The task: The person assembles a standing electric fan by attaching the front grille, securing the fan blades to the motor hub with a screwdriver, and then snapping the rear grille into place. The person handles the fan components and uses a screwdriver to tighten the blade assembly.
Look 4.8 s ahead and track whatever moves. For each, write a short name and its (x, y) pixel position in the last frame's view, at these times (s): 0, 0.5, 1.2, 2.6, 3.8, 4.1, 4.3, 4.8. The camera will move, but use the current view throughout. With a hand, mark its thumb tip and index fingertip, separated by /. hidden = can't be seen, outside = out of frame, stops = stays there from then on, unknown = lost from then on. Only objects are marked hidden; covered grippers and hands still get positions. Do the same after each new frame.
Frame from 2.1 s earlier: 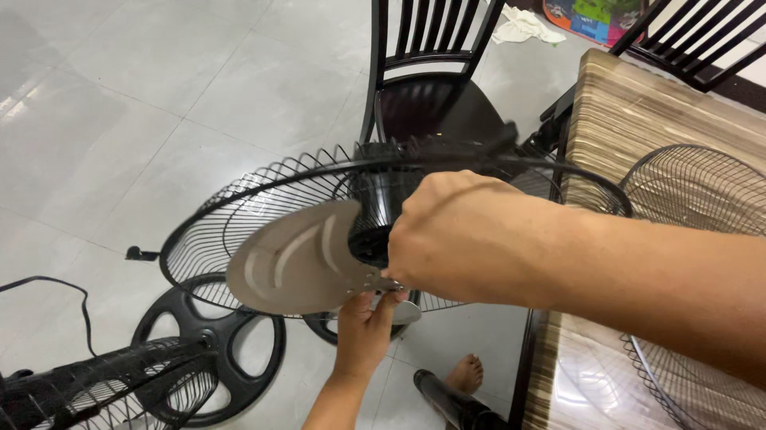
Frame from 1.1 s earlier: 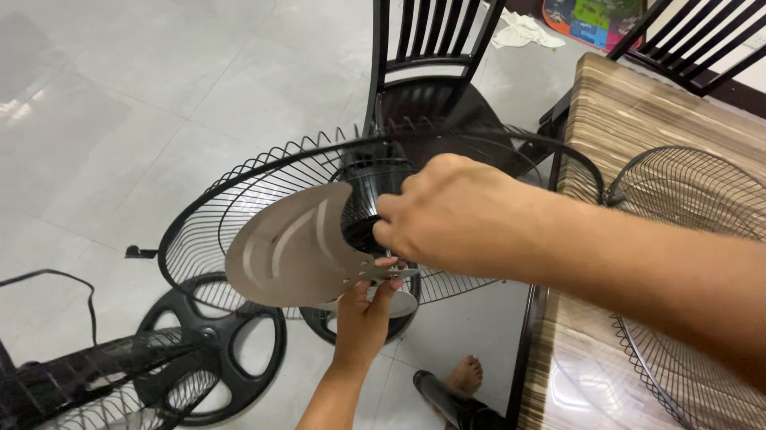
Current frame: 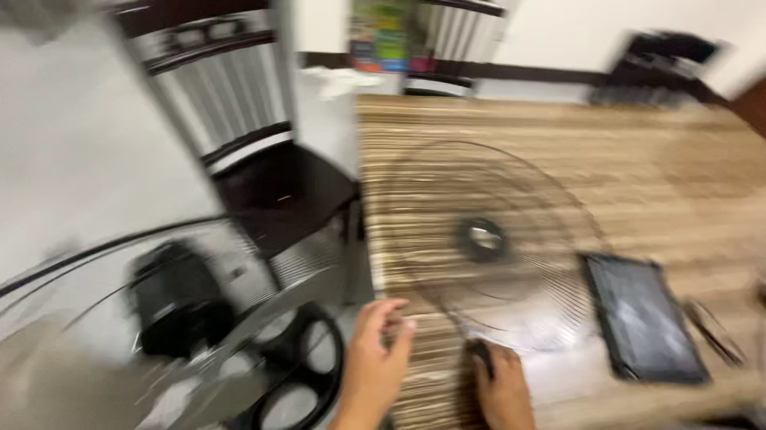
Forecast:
round black wire front grille: (482, 240) (480, 239) (505, 209) (404, 360) (155, 350) (182, 363) (207, 367) (183, 361)
left hand: (411, 328)/(402, 307) (421, 288)/(384, 259) (380, 295)/(374, 262) outside outside outside outside outside
right hand: (475, 363)/(488, 342) (594, 365)/(611, 366) (582, 339)/(605, 321) (473, 218)/(511, 237) (14, 220)/(151, 249) (60, 284)/(180, 286) (92, 341)/(197, 319) (93, 313)/(183, 312)

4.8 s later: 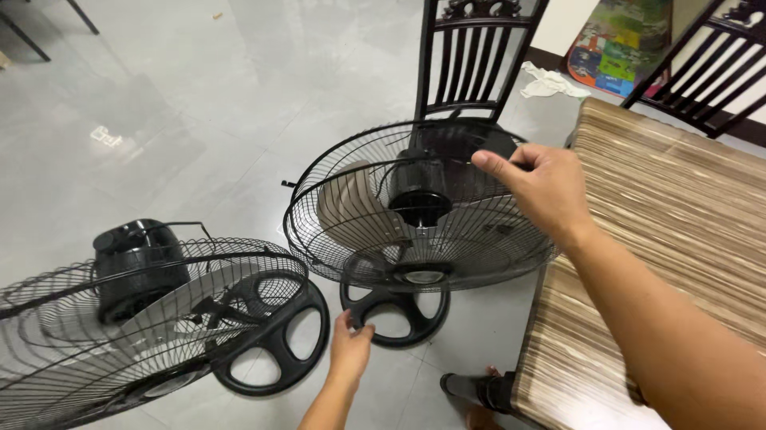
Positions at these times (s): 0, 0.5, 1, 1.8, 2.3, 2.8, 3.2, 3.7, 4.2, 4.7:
round black wire front grille: (421, 233) (419, 225) (417, 222) (418, 216) (410, 208) (424, 227) (450, 206) (447, 224) (442, 224) (441, 219)
black standing fan with metal blades: (420, 201) (420, 201) (420, 201) (420, 201) (418, 193) (419, 207) (433, 195) (436, 202) (433, 202) (431, 199)
left hand: (370, 323)/(350, 308) (386, 287)/(391, 278) (390, 291)/(393, 281) (396, 289)/(401, 278) (399, 290)/(402, 281) (390, 296)/(392, 290) (374, 269)/(335, 244) (381, 225)/(284, 174) (364, 220)/(275, 178) (361, 218)/(305, 169)
right hand: (482, 159)/(514, 186) (474, 147)/(505, 180) (464, 137)/(495, 168) (443, 176)/(478, 134) (445, 197)/(465, 109) (451, 193)/(476, 112) (455, 204)/(491, 115) (459, 211)/(479, 120) (457, 204)/(483, 129) (457, 201)/(484, 130)

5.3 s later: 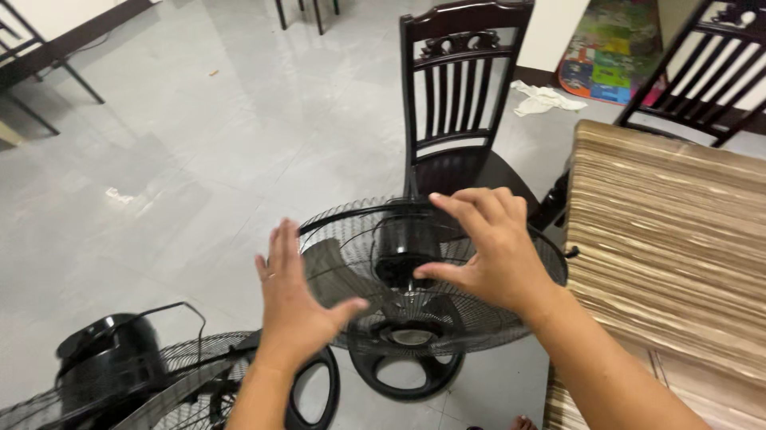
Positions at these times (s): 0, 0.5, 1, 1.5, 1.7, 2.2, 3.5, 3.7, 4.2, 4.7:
round black wire front grille: (416, 290) (416, 287) (414, 288) (414, 288) (414, 291) (420, 293) (421, 292) (419, 291) (425, 284) (430, 280)
black standing fan with metal blades: (407, 260) (425, 253) (433, 254) (439, 252) (443, 258) (444, 261) (444, 253) (440, 253) (429, 247) (425, 247)
left hand: (363, 298)/(289, 218) (420, 297)/(380, 205) (428, 294)/(381, 210) (430, 290)/(382, 211) (430, 291)/(383, 211) (428, 299)/(388, 212) (433, 291)/(387, 217) (430, 291)/(385, 214) (434, 288)/(386, 204) (436, 284)/(387, 196)
right hand: (420, 275)/(435, 195) (560, 255)/(580, 224) (574, 247)/(559, 245) (564, 248)/(553, 242) (560, 252)/(552, 244) (543, 316)/(521, 298) (518, 306)/(497, 293) (514, 316)/(492, 305) (436, 332)/(426, 325) (423, 346)/(418, 337)

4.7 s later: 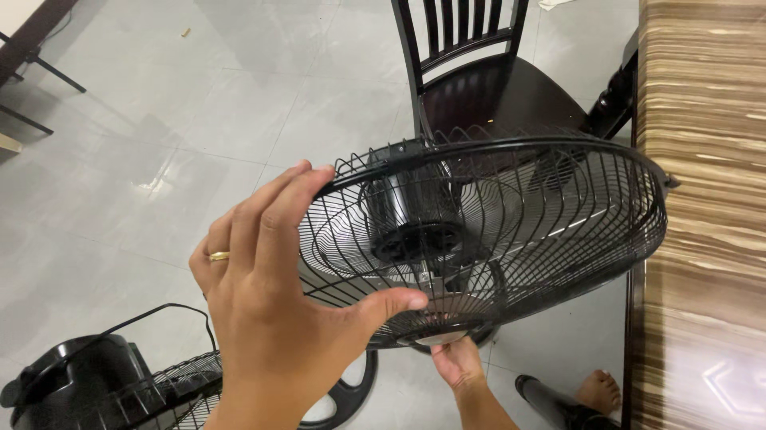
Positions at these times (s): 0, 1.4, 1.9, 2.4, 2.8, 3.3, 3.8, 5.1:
round black wire front grille: (440, 257) (437, 242) (429, 249) (428, 257) (428, 258) (421, 322) (444, 260) (432, 254)
black standing fan with metal blades: (415, 229) (409, 235) (406, 240) (405, 246) (405, 258) (402, 306) (418, 230) (397, 215)
left hand: (427, 301)/(315, 177) (441, 301)/(331, 158) (434, 307)/(326, 169) (433, 309)/(325, 175) (431, 321)/(315, 180) (367, 365)/(272, 325) (292, 326)/(299, 302) (294, 318)/(285, 300)
right hand: (451, 319)/(443, 310) (351, 303)/(311, 295) (340, 312)/(310, 300) (334, 308)/(304, 300) (333, 315)/(306, 309) (345, 345)/(330, 335) (388, 358)/(382, 352) (501, 325)/(506, 300)

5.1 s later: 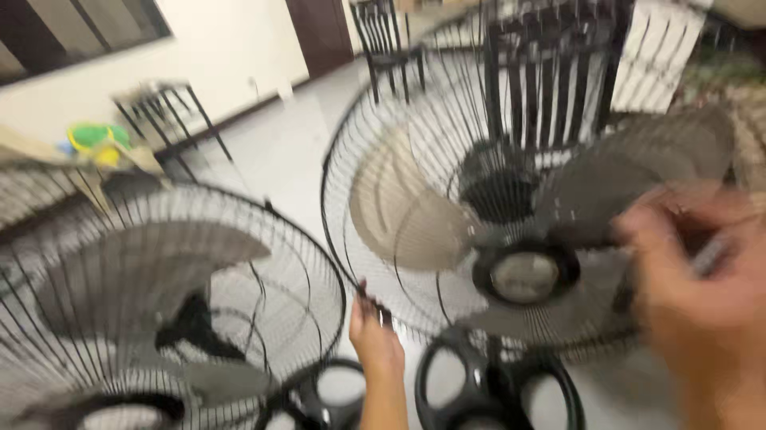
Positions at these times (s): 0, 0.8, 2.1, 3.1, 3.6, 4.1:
round black wire front grille: (524, 233) (524, 223) (588, 388) stops
black standing fan with metal blades: (498, 191) (509, 187) (576, 381) stops
left hand: (366, 301)/(364, 283) (362, 292)/(367, 286) outside outside outside outside
right hand: (601, 238)/(604, 242) (563, 167)/(694, 5) outside/(425, 352) outside/(389, 378) outside/(391, 395) outside/(408, 388)

